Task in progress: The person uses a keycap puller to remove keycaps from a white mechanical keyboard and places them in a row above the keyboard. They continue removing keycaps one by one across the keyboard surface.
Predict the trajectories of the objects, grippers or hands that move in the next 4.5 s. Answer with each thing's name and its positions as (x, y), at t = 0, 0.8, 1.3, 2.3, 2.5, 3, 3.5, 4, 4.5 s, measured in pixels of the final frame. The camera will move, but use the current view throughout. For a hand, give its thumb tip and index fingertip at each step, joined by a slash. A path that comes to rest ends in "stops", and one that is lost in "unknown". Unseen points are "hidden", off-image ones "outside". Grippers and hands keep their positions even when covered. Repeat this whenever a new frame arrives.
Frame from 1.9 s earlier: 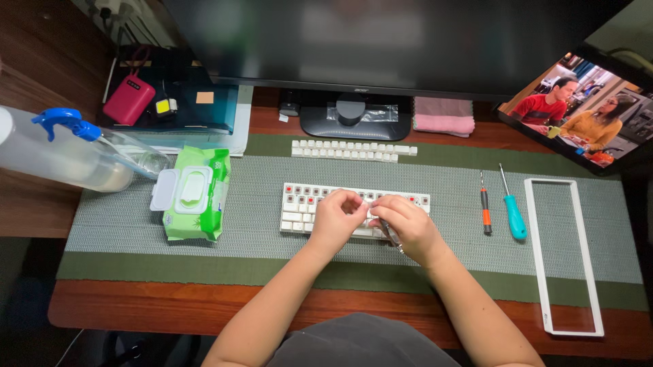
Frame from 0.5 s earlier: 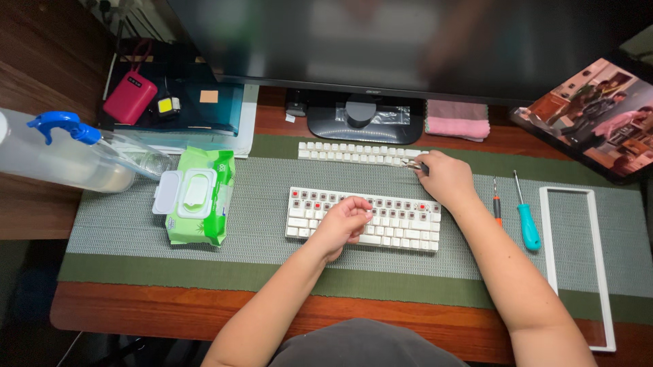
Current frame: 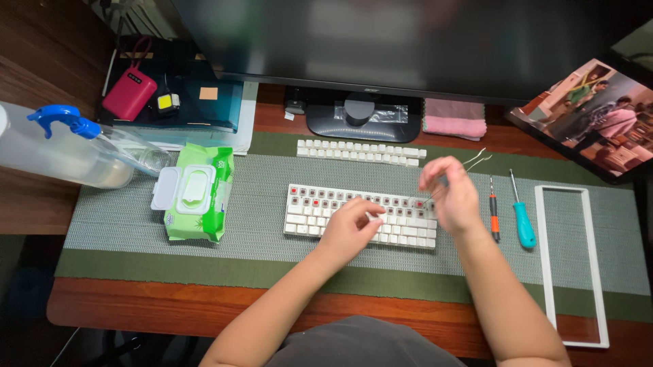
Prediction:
wire keycap puller with gray handle: (447, 175) (418, 236) (466, 207) (445, 212) (456, 214) (412, 224) (396, 224) (406, 209) (435, 168)
medium-width white keycap: (432, 214) (432, 214) (432, 214) hidden hidden (392, 204) (373, 208) (393, 199) hidden
left hand: (379, 223)/(381, 214) (387, 277)/(379, 266) (404, 249)/(409, 228) (415, 248)/(430, 210) (415, 251)/(441, 209) (391, 210)/(387, 208) (370, 211)/(367, 208) (388, 204)/(390, 195) (418, 195)/(417, 182)
right hand: (452, 164)/(435, 174) (408, 245)/(408, 235) (441, 223)/(449, 210) (436, 218)/(439, 211) (441, 215)/(442, 209) (397, 219)/(398, 210) (398, 223)/(383, 210) (397, 208)/(400, 193) (427, 171)/(432, 161)

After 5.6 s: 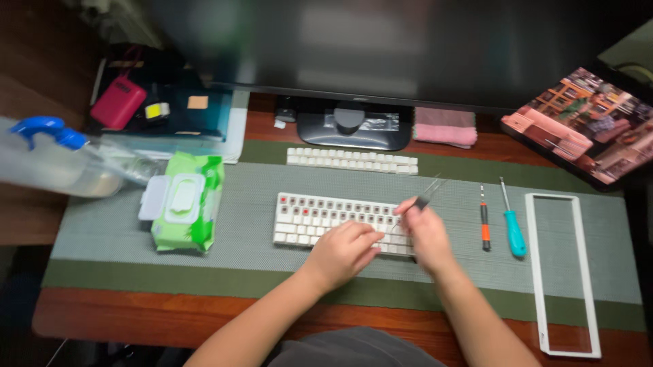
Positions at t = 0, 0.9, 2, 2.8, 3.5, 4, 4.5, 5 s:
wire keycap puller with gray handle: (420, 203) (319, 233) (289, 199) (273, 215) (276, 217) (280, 246) (302, 230) (350, 197)
wide white keycap: (284, 218) (284, 218) (284, 218) hidden hidden (278, 219) (293, 224) (287, 174)
left hand: (376, 252)/(378, 237) (295, 285)/(289, 282) (267, 230)/(261, 219) (265, 229)/(263, 220) (283, 242)/(270, 214) (275, 226)/(269, 221) (287, 235)/(285, 222) (281, 175)/(282, 166)
right hand: (412, 210)/(399, 214) (320, 237)/(312, 238) (281, 217)/(285, 200) (268, 224)/(266, 213) (272, 227)/(271, 216) (275, 245)/(267, 233) (293, 233)/(295, 228) (342, 198)/(339, 199)

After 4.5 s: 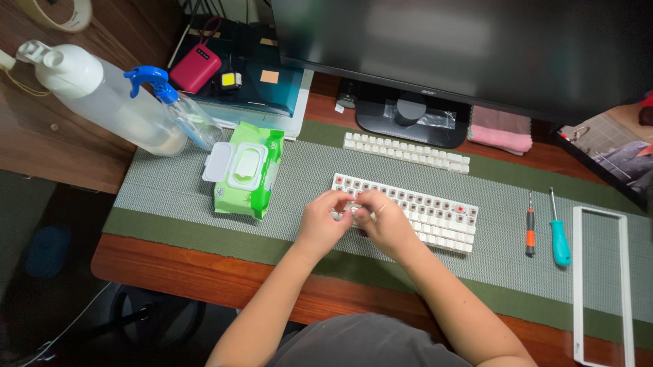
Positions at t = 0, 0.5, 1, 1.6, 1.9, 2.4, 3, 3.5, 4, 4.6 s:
wire keycap puller with gray handle: (364, 210) (418, 184) (426, 182) (430, 184) (429, 185) (424, 186) (389, 202) (386, 213) (376, 183) (357, 192)
wide white keycap: (349, 205) (344, 157) (349, 154) stops
left hand: (349, 212)/(349, 200) (343, 156)/(346, 147) (351, 157)/(345, 149) (358, 158)/(350, 138) (358, 158)/(350, 136) (355, 158)/(351, 136) (363, 232)/(360, 225) (362, 244)/(349, 239) (336, 216)/(331, 200) (341, 218)/(338, 202)
right hand: (356, 211)/(358, 206) (411, 184)/(406, 184) (417, 183)/(413, 183) (420, 184)/(416, 185) (420, 185)/(416, 186) (413, 186)/(411, 185) (386, 203)/(382, 201) (372, 228)/(379, 215) (363, 197)/(369, 184) (348, 207)/(350, 195)

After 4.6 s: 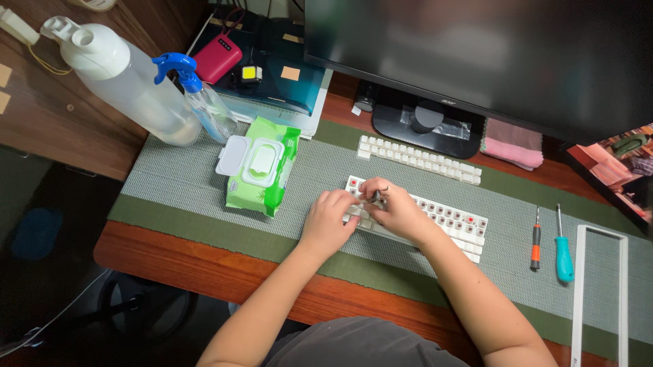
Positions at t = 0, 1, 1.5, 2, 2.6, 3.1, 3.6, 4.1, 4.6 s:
wire keycap puller with gray handle: (377, 195) (376, 207) (377, 214) (399, 212) (396, 187) (383, 156) (379, 156) (432, 170) (425, 224)
small white keycap: hidden hidden hidden (377, 209) (385, 181) (383, 173) (381, 165) (379, 158) (379, 158)
left hand: (357, 219)/(356, 203) (362, 221)/(366, 204) (357, 219)/(362, 205) (376, 217)/(374, 205) (386, 183)/(385, 176) (357, 163)/(357, 152) (357, 163)/(359, 151) (379, 192)/(381, 178) (397, 245)/(396, 240)
right hand: (365, 209)/(369, 197) (366, 215)/(373, 205) (365, 219)/(372, 208) (386, 212)/(395, 208) (389, 191)/(391, 174) (382, 161)/(389, 156) (379, 159)/(383, 155) (437, 153)/(426, 167) (412, 228)/(417, 221)

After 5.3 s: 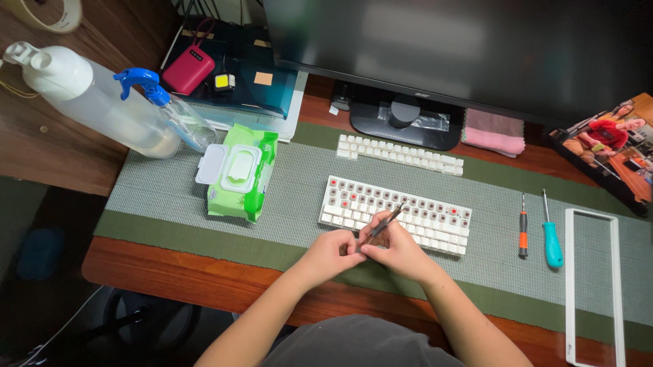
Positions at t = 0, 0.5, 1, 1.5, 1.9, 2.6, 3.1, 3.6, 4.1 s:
wire keycap puller with gray handle: (380, 227) (373, 196) (360, 206) (355, 201) (367, 211) (368, 208) (383, 214) (368, 162) (367, 158)
small white keycap: (354, 205) (354, 205) hidden hidden hidden (354, 209) (367, 209) hidden hidden
left hand: (362, 259)/(346, 257) (347, 224)/(337, 209) (345, 224)/(342, 206) (348, 223)/(348, 206) (347, 222)/(352, 202) (354, 216)/(349, 212) (360, 202)/(359, 204) (339, 156)/(338, 152) (337, 156)/(334, 153)
right hand: (366, 249)/(371, 228) (357, 209)/(363, 194) (353, 212)/(353, 202) (353, 209)/(348, 199) (355, 214)/(356, 202) (361, 213)/(361, 207) (367, 210)/(368, 194) (368, 166)/(368, 156) (366, 161)/(368, 156)

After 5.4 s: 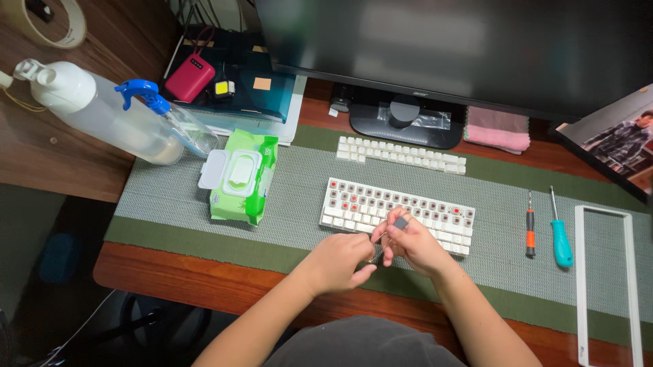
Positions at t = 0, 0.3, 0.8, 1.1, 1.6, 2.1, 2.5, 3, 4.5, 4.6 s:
wire keycap puller with gray handle: (400, 223) (400, 229) (392, 198) (377, 206) (371, 207) (369, 215) (375, 216) (373, 227) (372, 158) (374, 159)
left hand: (371, 267)/(364, 260) (375, 271)/(359, 258) (353, 222)/(348, 206) (363, 225)/(357, 204) (363, 225)/(363, 207) (363, 223)/(363, 207) (363, 224)/(365, 204) (359, 213)/(356, 208) (342, 179)/(343, 177) (342, 179)/(343, 177)
right hand: (391, 225)/(391, 224) (388, 247)/(392, 226) (373, 208)/(384, 197) (365, 215)/(371, 205) (363, 216)/(365, 206) (367, 220)/(365, 210) (371, 218)/(366, 207) (369, 222)/(362, 212) (370, 163)/(374, 157) (372, 162)/(376, 156)

